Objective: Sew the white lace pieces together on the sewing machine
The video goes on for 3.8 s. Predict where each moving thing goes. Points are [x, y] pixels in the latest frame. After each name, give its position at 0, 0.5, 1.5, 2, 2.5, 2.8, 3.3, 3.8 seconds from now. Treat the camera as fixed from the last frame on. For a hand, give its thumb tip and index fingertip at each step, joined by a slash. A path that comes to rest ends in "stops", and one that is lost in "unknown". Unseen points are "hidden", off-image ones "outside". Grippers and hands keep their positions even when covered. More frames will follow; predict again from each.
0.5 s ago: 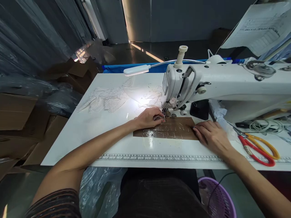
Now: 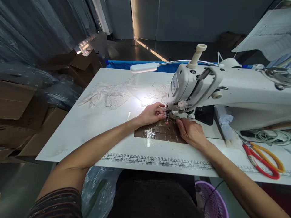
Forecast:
blue thread snips: [176, 119] [172, 117] [182, 124] [188, 128] [200, 129] stops
white lace piece: [159, 101] [158, 99] [159, 99] [161, 113] [161, 104] stops
left hand: [165, 118]/[165, 110] [164, 116]/[165, 109] [162, 117]/[166, 107] [159, 115]/[159, 115] [164, 117]/[164, 118] [165, 119]/[165, 120] stops
right hand: [177, 122]/[177, 126] [170, 119]/[175, 120] [166, 116]/[171, 116] [189, 132]/[189, 130] [174, 126]/[167, 122] [173, 128]/[167, 123] [179, 120]/[173, 117] [174, 125]/[167, 119]

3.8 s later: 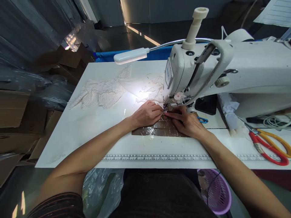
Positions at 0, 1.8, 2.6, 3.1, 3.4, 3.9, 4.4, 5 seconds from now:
white lace piece: [156, 97] [154, 93] [148, 100] [153, 104] stops
sheer white mesh piece: hidden hidden hidden hidden [75, 130] [159, 130] [159, 129] [157, 123]
left hand: [162, 114]/[163, 116] [161, 119]/[163, 111] [163, 120]/[161, 102] [83, 128]/[76, 121] [85, 126]/[89, 126] [173, 123]/[173, 121] [158, 130]/[162, 118] [153, 107]/[153, 109]
right hand: [173, 119]/[165, 114] [178, 112]/[176, 114] unknown

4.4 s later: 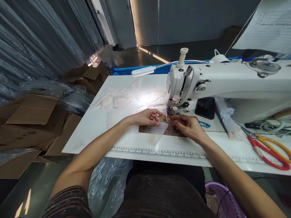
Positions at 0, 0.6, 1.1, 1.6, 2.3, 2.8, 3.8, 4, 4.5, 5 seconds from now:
sheer white mesh piece: [161, 127] [160, 122] [162, 126] [169, 128] [169, 128] [173, 126] [124, 117] [119, 120] [150, 126] [162, 124]
left hand: [161, 127]/[165, 118] [157, 108]/[158, 110] [101, 119]/[102, 118] [138, 122]/[138, 119] [163, 126]/[160, 119] [150, 120]/[150, 116] [120, 125]/[118, 126] [114, 121]/[114, 126] [153, 119]/[155, 122] [167, 133]/[164, 126]
right hand: [171, 122]/[169, 120] [168, 123]/[172, 123] [170, 135]/[169, 129] [168, 129]/[169, 131] [177, 120]/[176, 126] [182, 124]/[183, 127] [132, 111]/[129, 106] [132, 116]/[130, 106] [165, 123]/[164, 129] [170, 128]/[166, 116]

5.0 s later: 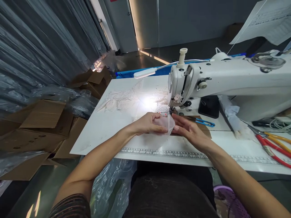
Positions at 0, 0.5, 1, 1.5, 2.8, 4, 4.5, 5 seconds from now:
sheer white mesh piece: [165, 124] [171, 128] [175, 128] [171, 148] [167, 121] [166, 120] stops
left hand: [171, 132]/[167, 126] [167, 137]/[168, 123] [173, 134]/[178, 122] [166, 143]/[170, 130] [167, 120]/[168, 115] [166, 121]/[167, 122] [166, 123]/[166, 125] [166, 124]/[166, 125]
right hand: [173, 128]/[169, 116] [177, 124]/[174, 117] [176, 138]/[172, 114] [180, 139]/[178, 140] [173, 121]/[174, 121] [175, 124]/[168, 119] stops

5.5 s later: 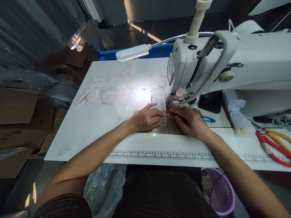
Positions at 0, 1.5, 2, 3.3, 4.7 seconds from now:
sheer white mesh piece: [160, 114] [159, 111] [159, 104] [160, 102] [160, 101]
left hand: [162, 122]/[162, 122] [161, 118]/[164, 114] [164, 113]/[164, 112] [163, 114]/[166, 108] [164, 111]/[167, 110]
right hand: [176, 118]/[169, 111] [171, 126]/[164, 121] [174, 121]/[167, 118] [175, 121]/[166, 117] [174, 120]/[167, 114]

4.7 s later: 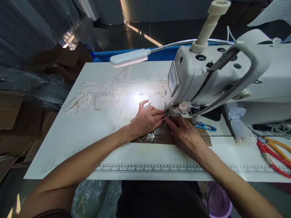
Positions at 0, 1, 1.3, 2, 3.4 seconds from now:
right hand: [175, 128]/[166, 121] [180, 121]/[175, 119] [180, 121]/[174, 119] [176, 124]/[168, 117] [176, 125]/[171, 120]

